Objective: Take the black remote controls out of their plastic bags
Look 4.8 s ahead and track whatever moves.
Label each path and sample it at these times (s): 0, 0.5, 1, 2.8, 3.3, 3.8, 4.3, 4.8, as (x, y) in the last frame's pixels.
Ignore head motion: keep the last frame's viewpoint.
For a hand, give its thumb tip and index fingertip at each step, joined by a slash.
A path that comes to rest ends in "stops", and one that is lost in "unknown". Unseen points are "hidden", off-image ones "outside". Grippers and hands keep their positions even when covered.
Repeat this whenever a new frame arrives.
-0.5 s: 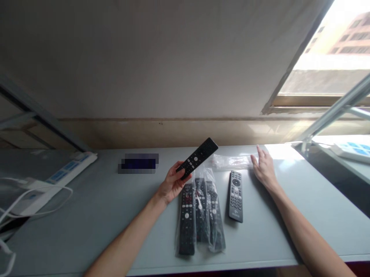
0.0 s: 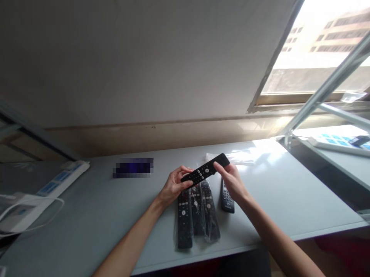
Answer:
black remote control: (205, 170) (246, 186) (234, 187) (231, 184) stops
left hand: (193, 182)/(191, 176) (187, 173)/(190, 176) (205, 191)/(209, 191) unknown
right hand: (214, 162)/(213, 169) (240, 167)/(252, 180) (233, 172)/(235, 168) unknown

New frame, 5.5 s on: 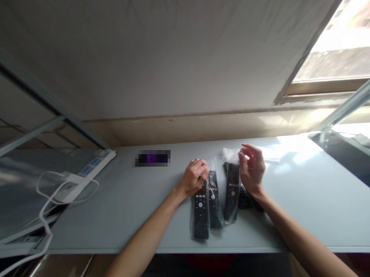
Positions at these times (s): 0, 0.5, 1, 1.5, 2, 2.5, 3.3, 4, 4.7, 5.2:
black remote control: (232, 192) (225, 186) (221, 189) (205, 160) (219, 154) (218, 155) (202, 154) stops
clear plastic bag: (232, 189) (225, 183) (220, 185) (200, 156) (214, 153) (216, 155) (231, 130) (247, 150) (245, 149) (252, 145)
left hand: (208, 170)/(208, 177) (221, 187)/(217, 182) (219, 182)/(216, 182) (197, 158)/(198, 163) (185, 150)/(194, 146) (192, 155)/(197, 155) (191, 155)/(190, 157) (196, 159)/(193, 156) stops
right hand: (240, 154)/(241, 146) (234, 159)/(238, 155) (225, 171)/(225, 157) (214, 169)/(213, 160) (240, 149)/(235, 154) (245, 146)/(235, 145) (272, 107)/(261, 112) (268, 146)/(267, 136) (260, 150)/(262, 144) (273, 146)/(269, 144)

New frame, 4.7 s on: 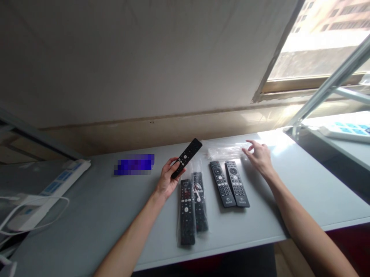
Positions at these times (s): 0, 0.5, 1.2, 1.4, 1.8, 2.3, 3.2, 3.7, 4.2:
black remote control: (186, 158) (186, 158) (186, 159) (186, 158) (187, 159) (228, 164) (247, 181) stops
clear plastic bag: (227, 150) (232, 146) (236, 148) (238, 149) (227, 156) stops
left hand: (180, 163)/(177, 160) (180, 163)/(177, 160) (180, 163)/(177, 159) (180, 163)/(177, 159) (182, 164)/(179, 159) (196, 175)/(200, 174) (188, 171)/(187, 179) stops
right hand: (243, 148)/(245, 142) (254, 143)/(250, 141) (257, 145)/(254, 144) (262, 149)/(256, 148) (254, 145)/(251, 148) (235, 150)/(236, 158) (237, 156)/(250, 168) (197, 180)/(198, 167) (196, 188)/(190, 168)

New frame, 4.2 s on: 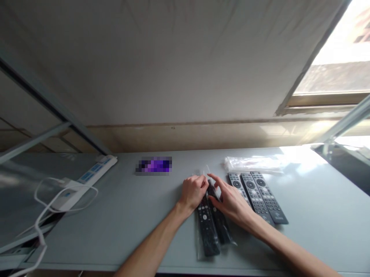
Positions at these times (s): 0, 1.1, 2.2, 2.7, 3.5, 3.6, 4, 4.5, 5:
black remote control: (218, 214) (219, 193) (221, 156) (205, 163) (202, 162) (201, 163) (204, 164) (234, 176) (295, 201)
clear plastic bag: (218, 210) (215, 186) (221, 156) (251, 138) (253, 164) stops
left hand: (204, 179)/(204, 187) (212, 175)/(208, 182) (195, 163)/(196, 163) (197, 165)/(195, 166) (202, 170)/(198, 165) (202, 170)/(198, 165) (205, 173)/(200, 167) (220, 184)/(219, 182) (213, 185)/(220, 181)
right hand: (213, 196)/(208, 175) (217, 185)/(217, 174) (237, 142)/(231, 144) (283, 111)/(274, 116) (278, 153)/(282, 149) (271, 154)/(271, 150) (251, 160)/(251, 167) (244, 163)/(244, 173) (285, 182)/(297, 197)

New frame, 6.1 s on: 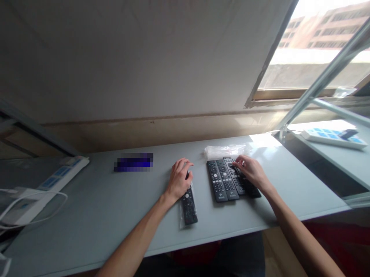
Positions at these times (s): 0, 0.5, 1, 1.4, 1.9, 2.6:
black remote in plastic bag: (188, 200) (188, 200) (188, 200) (186, 199) (187, 191) (191, 170)
left hand: (190, 171)/(195, 167) (185, 171)/(186, 161) (181, 167)/(184, 163) (181, 169)/(185, 165) (173, 160)/(168, 159) (178, 159)/(179, 154)
right hand: (232, 161)/(237, 166) (190, 181)/(187, 176) (194, 183)/(191, 180) (195, 185)/(193, 184) (192, 209)/(184, 182) (209, 159)/(206, 162)

